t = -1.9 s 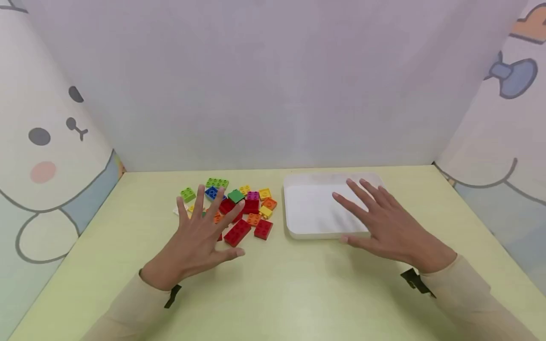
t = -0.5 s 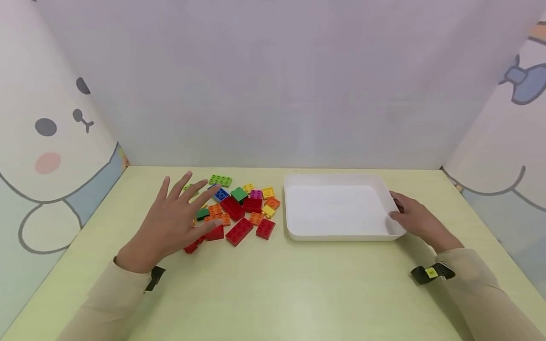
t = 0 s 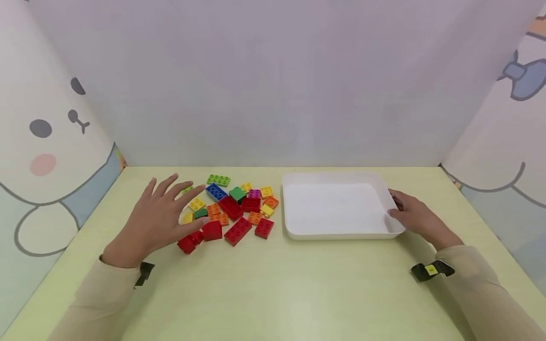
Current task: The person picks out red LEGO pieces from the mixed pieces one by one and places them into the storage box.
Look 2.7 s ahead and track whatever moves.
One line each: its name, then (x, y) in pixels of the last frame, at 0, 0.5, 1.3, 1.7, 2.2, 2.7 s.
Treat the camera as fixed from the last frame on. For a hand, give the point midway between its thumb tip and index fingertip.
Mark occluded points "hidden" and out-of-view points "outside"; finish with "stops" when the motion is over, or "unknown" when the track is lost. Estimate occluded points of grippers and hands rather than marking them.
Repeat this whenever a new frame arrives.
small red square LEGO brick: (186, 245) (186, 245) (186, 242) (180, 240) (204, 201) (255, 172)
left hand: (210, 204) (195, 218) (191, 251) (186, 247) (213, 207) (261, 181)

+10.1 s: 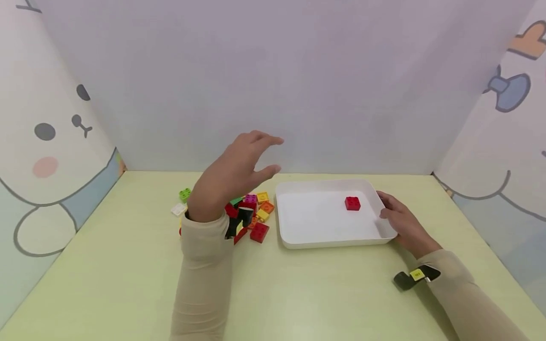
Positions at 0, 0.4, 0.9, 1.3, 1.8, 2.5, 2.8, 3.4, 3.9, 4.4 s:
left hand: (286, 160) (252, 165) (238, 174) (227, 188) (210, 213) (195, 234) (195, 233) (193, 233) (195, 236) (200, 241)

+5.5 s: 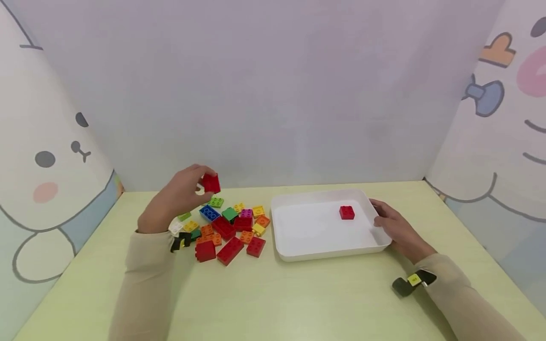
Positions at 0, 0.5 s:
small red square LEGO brick: (211, 183) (264, 160)
left hand: (222, 188) (273, 161)

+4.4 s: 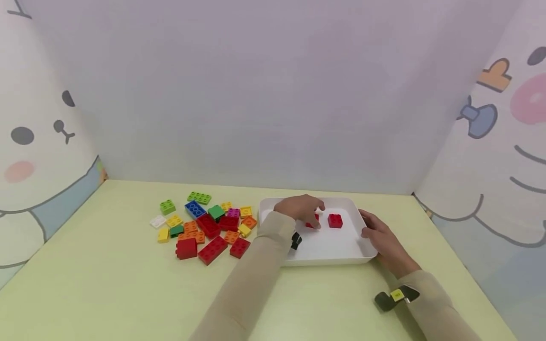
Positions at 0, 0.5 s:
left hand: (326, 218) (331, 202)

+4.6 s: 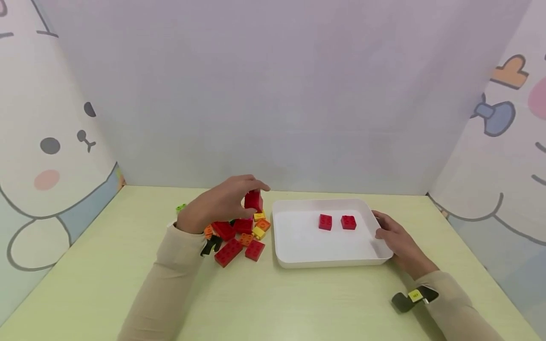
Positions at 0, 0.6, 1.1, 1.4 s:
tall red square LEGO brick: (253, 201) (284, 191) (307, 187) (316, 184)
left hand: (268, 202) (297, 196) (320, 190) (330, 185)

